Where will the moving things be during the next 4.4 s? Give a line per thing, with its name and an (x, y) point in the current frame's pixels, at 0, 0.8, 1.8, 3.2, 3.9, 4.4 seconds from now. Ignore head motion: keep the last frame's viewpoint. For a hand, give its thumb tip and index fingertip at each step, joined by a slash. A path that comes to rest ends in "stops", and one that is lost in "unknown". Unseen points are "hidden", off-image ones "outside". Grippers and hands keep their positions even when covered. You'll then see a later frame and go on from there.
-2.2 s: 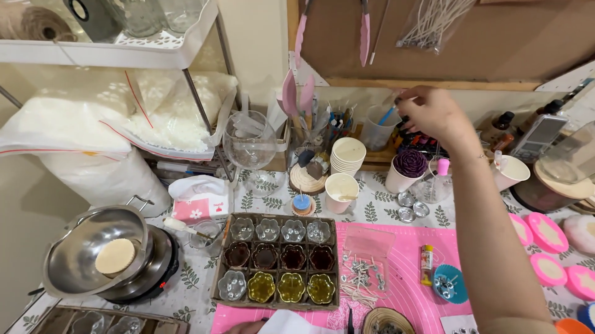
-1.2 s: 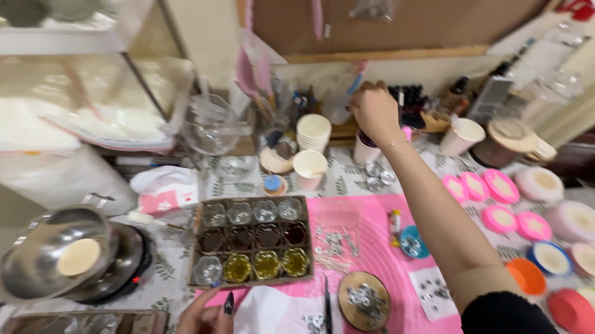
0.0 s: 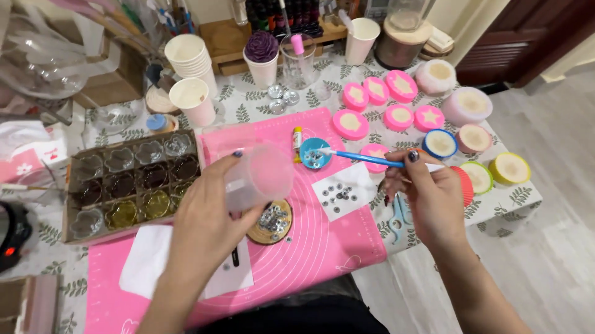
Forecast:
translucent plastic measuring cup: (258, 176) (266, 199) (239, 179) outside outside outside
blue and white pen tool: (374, 160) (335, 208) (322, 201) hidden outside outside
left hand: (263, 204)/(232, 160) (241, 209)/(261, 188) (214, 196)/(233, 168) (143, 129)/(45, 72) (59, 136)/outside (68, 153)/(11, 112)
right hand: (406, 157)/(386, 160) (343, 211)/(334, 204) (331, 206)/(320, 196) outside outside outside

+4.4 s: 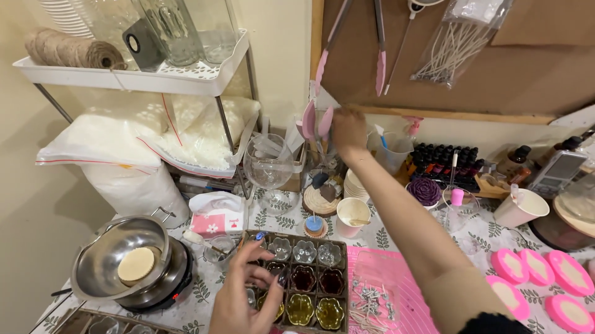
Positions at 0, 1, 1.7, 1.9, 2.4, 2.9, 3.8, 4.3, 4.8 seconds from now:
left hand: (275, 283)/(255, 238) outside outside outside outside outside outside outside outside
right hand: (331, 127)/(332, 122) outside outside outside outside outside outside outside outside

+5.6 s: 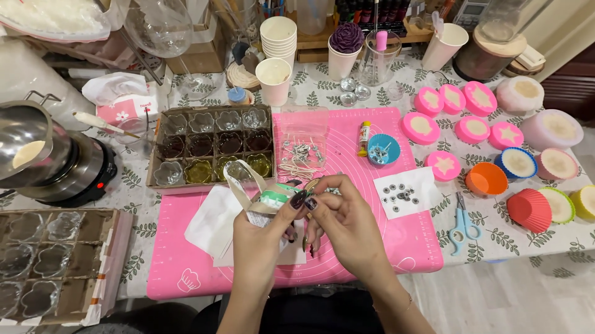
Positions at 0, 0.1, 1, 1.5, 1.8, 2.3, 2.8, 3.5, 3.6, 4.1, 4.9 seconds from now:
green and white tweezers package: (265, 198) (262, 198) (280, 209) (254, 201) (209, 207) (185, 221) (240, 231) (262, 236) (257, 231) (235, 206) (404, 206)
silver tweezers: (311, 193) (308, 195) (317, 204) (315, 214) (305, 211) (273, 195) hidden hidden hidden hidden hidden
black tweezers: (288, 234) (288, 234) (288, 234) (288, 234) (288, 234) (271, 192) (279, 222) (256, 222) (259, 220) (360, 181) (341, 221)
left hand: (295, 201)/(297, 198) (291, 201)/(293, 198) (289, 209)/(298, 191) (281, 205)/(279, 194) (233, 203)/(232, 189) (199, 212)/(203, 201) (239, 206)/(249, 191) (246, 205)/(265, 193) (253, 208)/(267, 197) (266, 213)/(256, 183) (366, 210)/(333, 155)
right hand: (314, 205)/(316, 192) (313, 209)/(313, 193) (327, 218)/(319, 204) (319, 220)/(314, 207) (301, 220)/(307, 210) (279, 206)/(290, 199) (296, 220)/(298, 200) (282, 234)/(280, 224) (285, 232)/(282, 224) (352, 186)/(354, 181) (422, 215)/(412, 195)

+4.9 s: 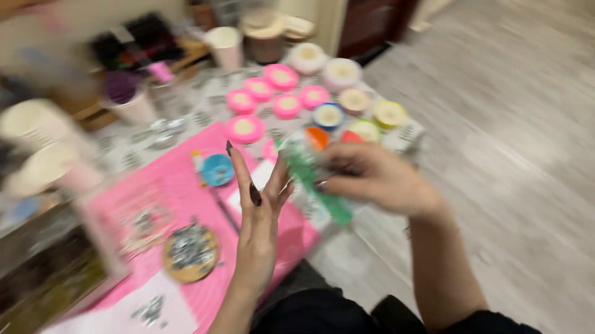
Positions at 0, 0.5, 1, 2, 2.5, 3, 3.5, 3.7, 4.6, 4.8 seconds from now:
green and white tweezers package: (314, 181) (371, 213) hidden hidden hidden hidden hidden hidden hidden hidden
silver tweezers: hidden hidden hidden (284, 197) (277, 195) (272, 215) (251, 227) stops
left hand: (273, 194)/(237, 153) (323, 222)/(319, 185) (322, 212)/(314, 193) (229, 236)/(193, 215) (228, 240)/(198, 217) (239, 228)/(244, 208) (225, 229)/(240, 218) (224, 231)/(240, 220) (228, 234)/(233, 219) (216, 237)/(226, 219)
right hand: (330, 184)/(319, 169) (374, 204)/(377, 206) (407, 188)/(406, 188) (295, 202)/(294, 194) (287, 195)/(282, 188) (284, 213)/(277, 209) (264, 232)/(259, 221) stops

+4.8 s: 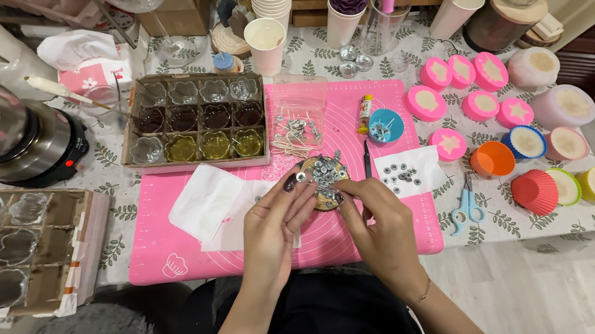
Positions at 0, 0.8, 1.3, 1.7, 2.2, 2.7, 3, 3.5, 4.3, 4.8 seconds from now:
silver tweezers: (330, 190) (334, 191) (415, 181) (431, 197) (424, 192) (429, 196) (430, 193) (438, 139) (429, 107) (383, 73)
yellow glue tube: (364, 114) (364, 114) (364, 114) (364, 114) (364, 114) (364, 114) (364, 114) (364, 114) (375, 105) (288, 4)
blue silicone cup with wicks: (385, 126) (385, 126) (385, 126) (385, 126) (385, 126) (385, 126) (385, 126) (385, 126) (401, 120) (349, 107)
small round metal wick tab: (301, 176) (310, 181) (406, 178) (415, 191) hidden hidden hidden hidden hidden hidden
left hand: (289, 188)/(299, 172) (290, 191)/(307, 183) (317, 193)/(317, 172) (340, 210)/(345, 183) (364, 210)/(370, 185) (400, 194)/(417, 164) (400, 186)/(406, 162) (350, 159)/(349, 136) (376, 110)/(356, 86) (292, 13)/outside
right hand: (342, 200)/(339, 185) (348, 197)/(344, 182) (422, 194)/(419, 182) (441, 203)/(442, 199) (432, 199)/(435, 194) (440, 205)/(440, 198) (435, 203)/(436, 195) (422, 152)/(431, 147) (428, 113)/(428, 118) (378, 81)/(384, 82)

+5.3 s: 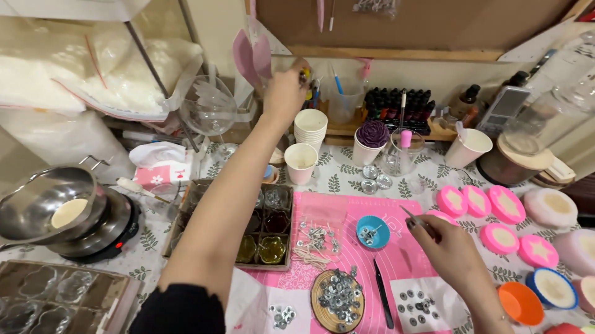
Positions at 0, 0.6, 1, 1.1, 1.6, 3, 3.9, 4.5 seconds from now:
silver tweezers: (415, 219) (419, 230) (390, 217) (389, 218) (377, 270) (365, 314) outside outside
blue silicone cup with wicks: (372, 232) (372, 232) (375, 229) (373, 229) (362, 250) stops
left hand: (302, 80)/(303, 63) (340, 95)/(339, 75) (318, 200)/(330, 188) (314, 198)/(323, 193) (315, 223)/(322, 199) (333, 326)/(350, 319) stops
right hand: (412, 226)/(416, 222) (416, 236)/(418, 228) (394, 229)/(396, 226) (391, 229)/(393, 225) (377, 277)/(379, 271) (366, 333)/(360, 320) outside outside

